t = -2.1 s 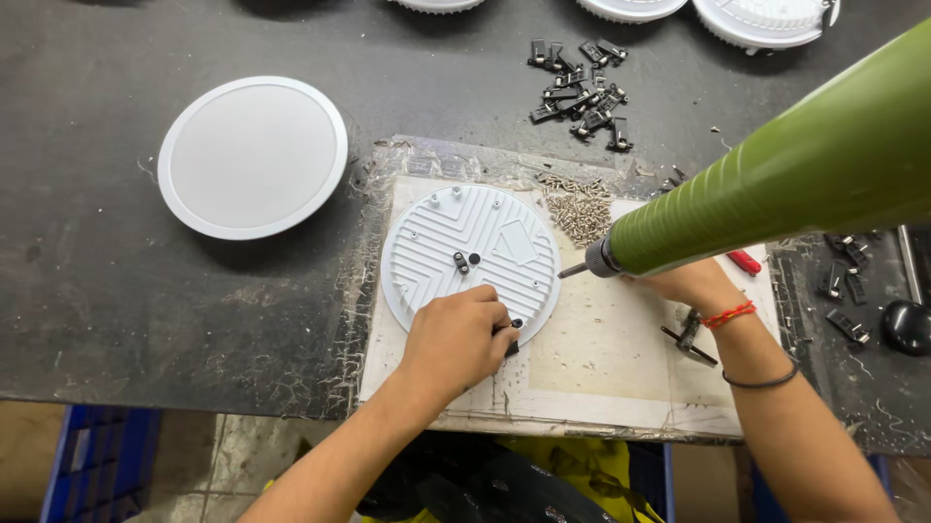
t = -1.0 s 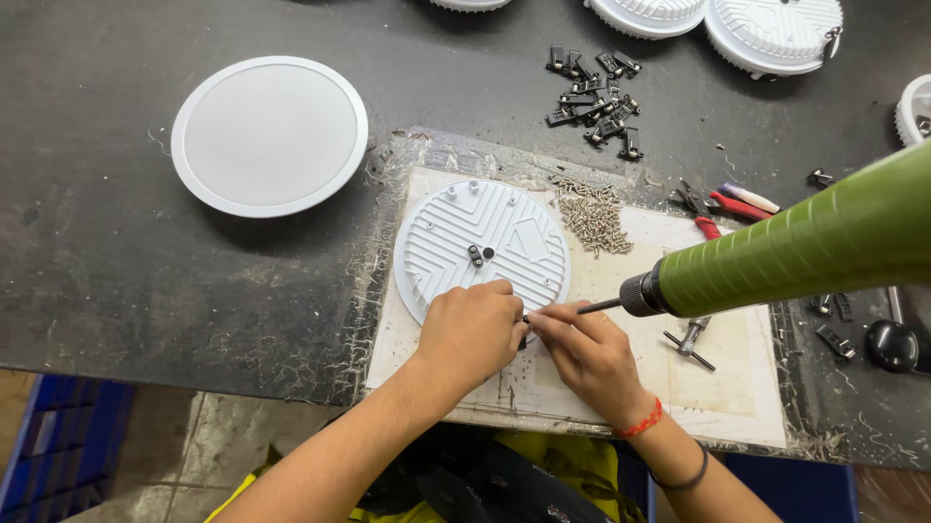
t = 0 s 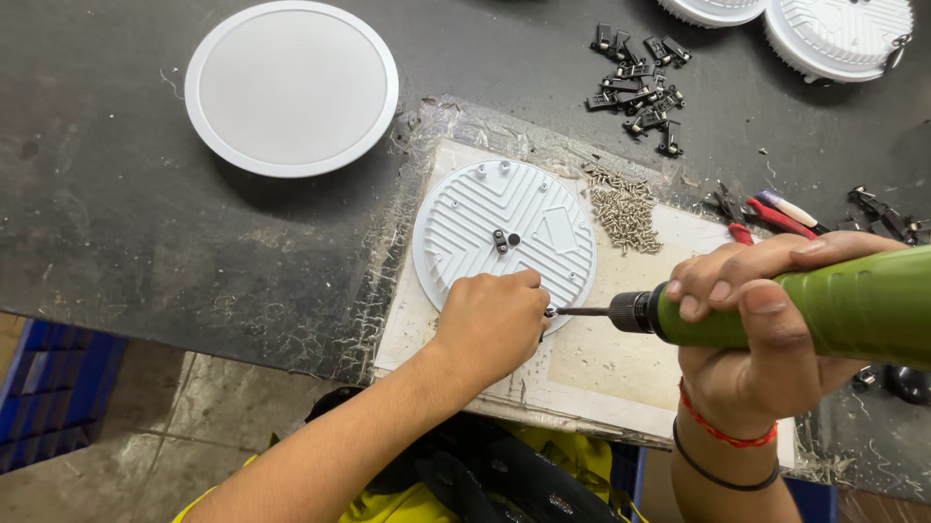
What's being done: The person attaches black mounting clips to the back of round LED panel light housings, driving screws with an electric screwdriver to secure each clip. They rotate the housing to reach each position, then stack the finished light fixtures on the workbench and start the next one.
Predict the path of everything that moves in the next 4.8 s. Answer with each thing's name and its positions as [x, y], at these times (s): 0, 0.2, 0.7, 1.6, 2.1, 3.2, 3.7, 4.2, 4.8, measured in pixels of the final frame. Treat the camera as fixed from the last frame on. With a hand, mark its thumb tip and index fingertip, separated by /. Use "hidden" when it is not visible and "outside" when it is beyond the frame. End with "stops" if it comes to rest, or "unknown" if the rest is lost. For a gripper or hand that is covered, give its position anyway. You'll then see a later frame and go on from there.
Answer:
green electric screwdriver: [793, 308] [787, 305] [733, 276] [790, 266] outside outside outside outside [888, 291]
round white ribbed light housing: [503, 247] [504, 247] [501, 236] [502, 252] [513, 259] [535, 255] [526, 250] [525, 250] hidden
black spring mounting clip: [545, 321] [544, 320] [546, 306] [532, 330] [562, 333] [577, 323] [574, 326] [572, 333] hidden
left hand: [543, 323]/[525, 320] [543, 323]/[525, 319] [534, 309]/[524, 316] [530, 346]/[519, 283] [554, 355]/[523, 267] [569, 340]/[539, 257] [556, 338]/[524, 268] [557, 336]/[524, 268] unknown
right hand: [765, 287]/[800, 274] [755, 280]/[798, 265] [718, 274]/[772, 241] [788, 294]/[761, 249] [676, 256]/[666, 242] [638, 248]/[639, 243] [598, 354]/[599, 338] [573, 323]/[567, 314] [858, 240]/[889, 236]

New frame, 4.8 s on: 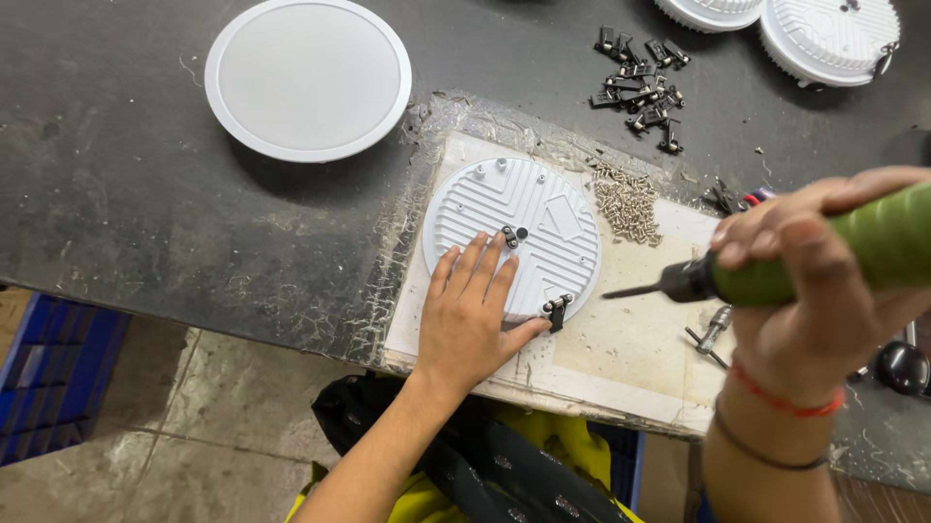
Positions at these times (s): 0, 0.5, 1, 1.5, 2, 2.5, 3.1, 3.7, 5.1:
green electric screwdriver: [815, 254] [764, 267] [732, 261] [676, 230] [768, 225] outside [789, 280] [766, 282] [731, 267]
right hand: [804, 219]/[833, 216] [722, 246]/[752, 240] [698, 239]/[742, 239] [669, 254]/[718, 230] [923, 321]/[810, 196] outside outside/[849, 250] outside/[842, 249] [898, 310]/[815, 275]

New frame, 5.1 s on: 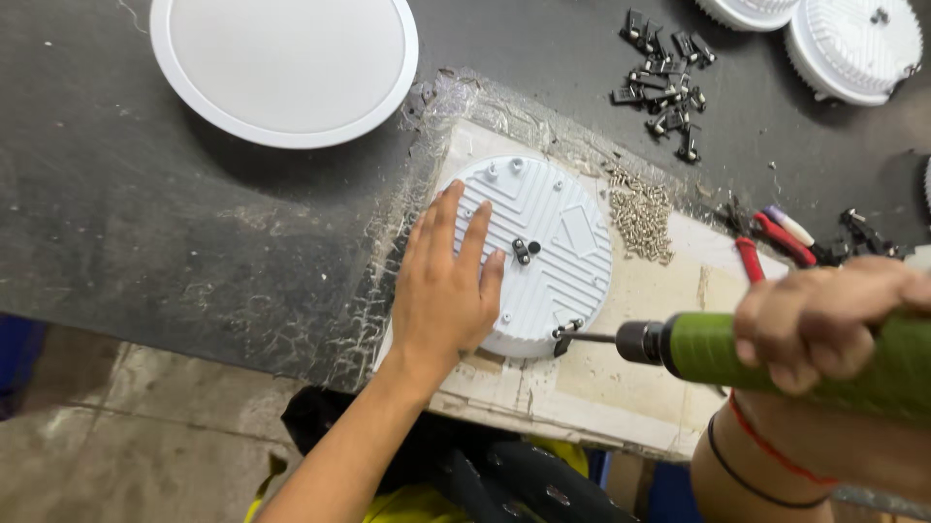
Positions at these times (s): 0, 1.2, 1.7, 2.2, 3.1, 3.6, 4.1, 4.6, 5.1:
green electric screwdriver: [800, 359] [906, 353] [899, 361] [869, 353] [890, 352] [908, 370] [883, 365] [866, 358] [899, 351]
left hand: [499, 257]/[482, 205] [491, 264]/[479, 216] [491, 264]/[479, 217] [491, 264]/[480, 217] [491, 267]/[479, 221] [580, 352]/[563, 322] stops
right hand: outside/[869, 355] outside/[921, 326] outside/[910, 325] outside/[883, 327] outside/[888, 318] outside/[907, 334] outside/[891, 324] outside/[896, 326] outside/[897, 315]

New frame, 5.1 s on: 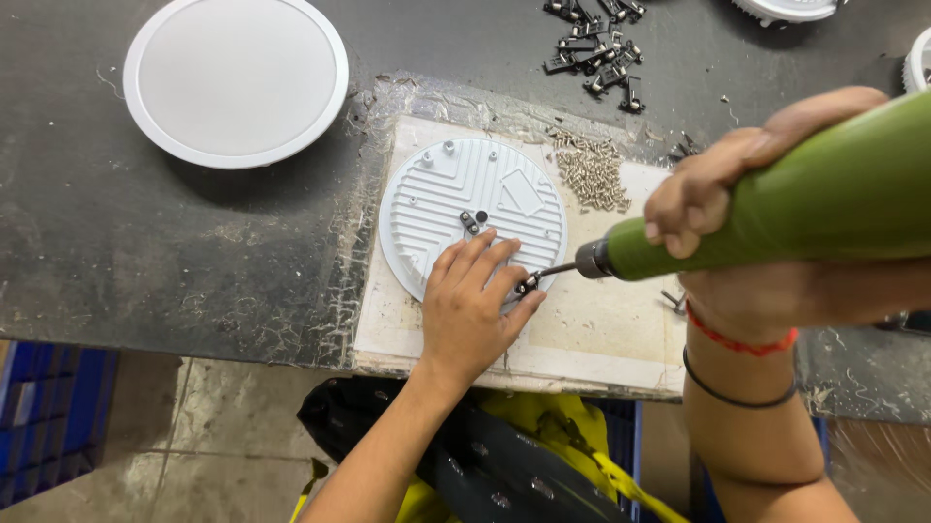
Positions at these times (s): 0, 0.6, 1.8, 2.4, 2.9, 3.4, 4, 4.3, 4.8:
green electric screwdriver: [771, 208] [809, 210] [822, 140] stops
round white ribbed light housing: [473, 227] [472, 227] [441, 231] [454, 229] [446, 229] [460, 226] [477, 225] stops
black spring mounting clip: [527, 285] [519, 291] [318, 239] [339, 241] stops
metal T-handle tap wrench: [678, 302] [678, 302] [678, 302] [678, 302] [690, 283] [669, 346] [553, 278] [547, 280] [537, 271]
left hand: [536, 291]/[519, 275] [523, 297]/[514, 277] [312, 248]/[309, 219] [494, 295]/[480, 252] [511, 300]/[502, 257] [505, 324]/[500, 276] [512, 327]/[500, 275] [510, 325]/[501, 274] [505, 311]/[489, 270]
right hand: outside/[768, 177] outside/[824, 191] [693, 262]/[676, 248] [719, 198]/[728, 187] [657, 318]/[665, 308] [679, 342]/[662, 325] [541, 271]/[533, 262] [533, 283]/[528, 271] [559, 278]/[516, 249]

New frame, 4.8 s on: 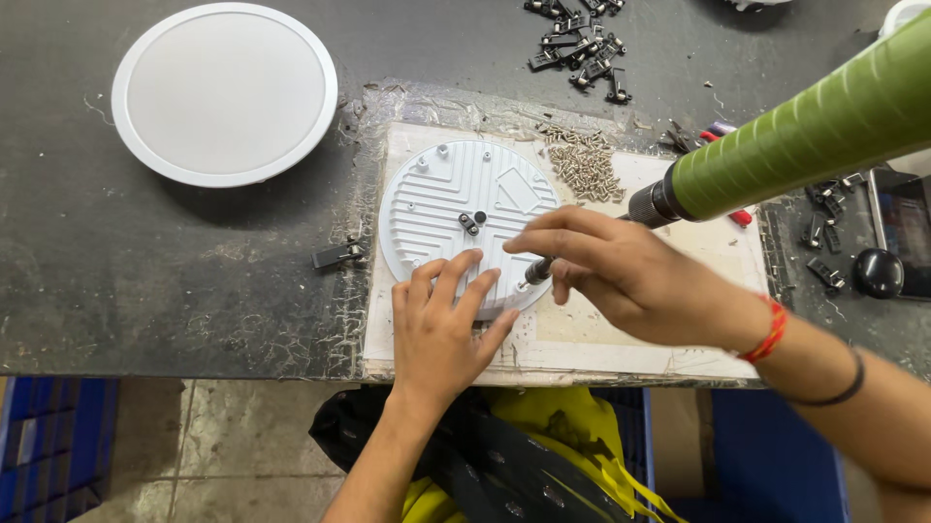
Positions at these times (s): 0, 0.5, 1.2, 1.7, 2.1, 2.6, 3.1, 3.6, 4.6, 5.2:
metal T-handle tap wrench: [541, 270] [551, 272] hidden hidden [540, 279] [528, 272] [517, 267] [521, 257] hidden [515, 265]
left hand: [509, 311]/[491, 273] [510, 300]/[491, 269] [488, 285]/[490, 269] stops
right hand: [562, 275]/[519, 250] [623, 281]/[535, 270] [534, 295]/[575, 271] [515, 315]/[538, 276] [509, 232]/[500, 218] [477, 290]/[512, 269] [512, 329]/[499, 264] [509, 283]/[512, 235] [489, 327]/[526, 290] [545, 379]/[521, 298]

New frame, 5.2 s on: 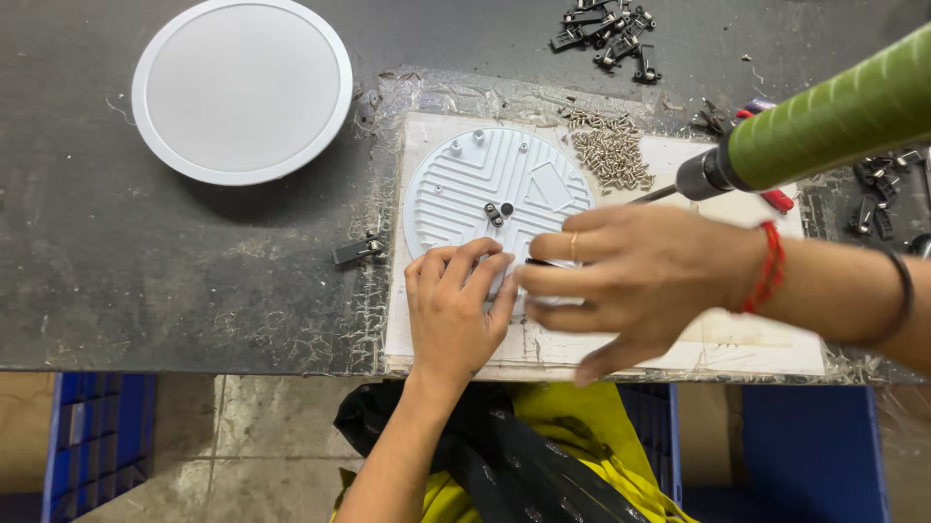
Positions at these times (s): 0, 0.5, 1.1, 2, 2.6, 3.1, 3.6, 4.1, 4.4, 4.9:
black spring mounting clip: [358, 251] [358, 251] [358, 251] [358, 251] [374, 259] [539, 354] [508, 333] [526, 370] [533, 412] [576, 319]
metal T-handle tap wrench: [535, 266] hidden hidden [774, 286] [761, 257] stops
left hand: [509, 284]/[505, 260] [510, 294]/[502, 256] [516, 302]/[507, 256] [539, 305]/[523, 262] [391, 265]/[371, 249] [543, 372]/[523, 361] [503, 349]/[490, 337] [492, 369]/[507, 367] [516, 432]/[512, 417] [551, 307]/[519, 291]
right hand: [567, 381]/[542, 297] [450, 340]/[499, 264] [497, 291]/[539, 269] [786, 276]/[778, 263] [674, 307]/[678, 288] [563, 344]/[541, 341] [534, 371]/[517, 355] [552, 375]/[543, 386] [551, 414]/[546, 420] [547, 325]/[574, 334]

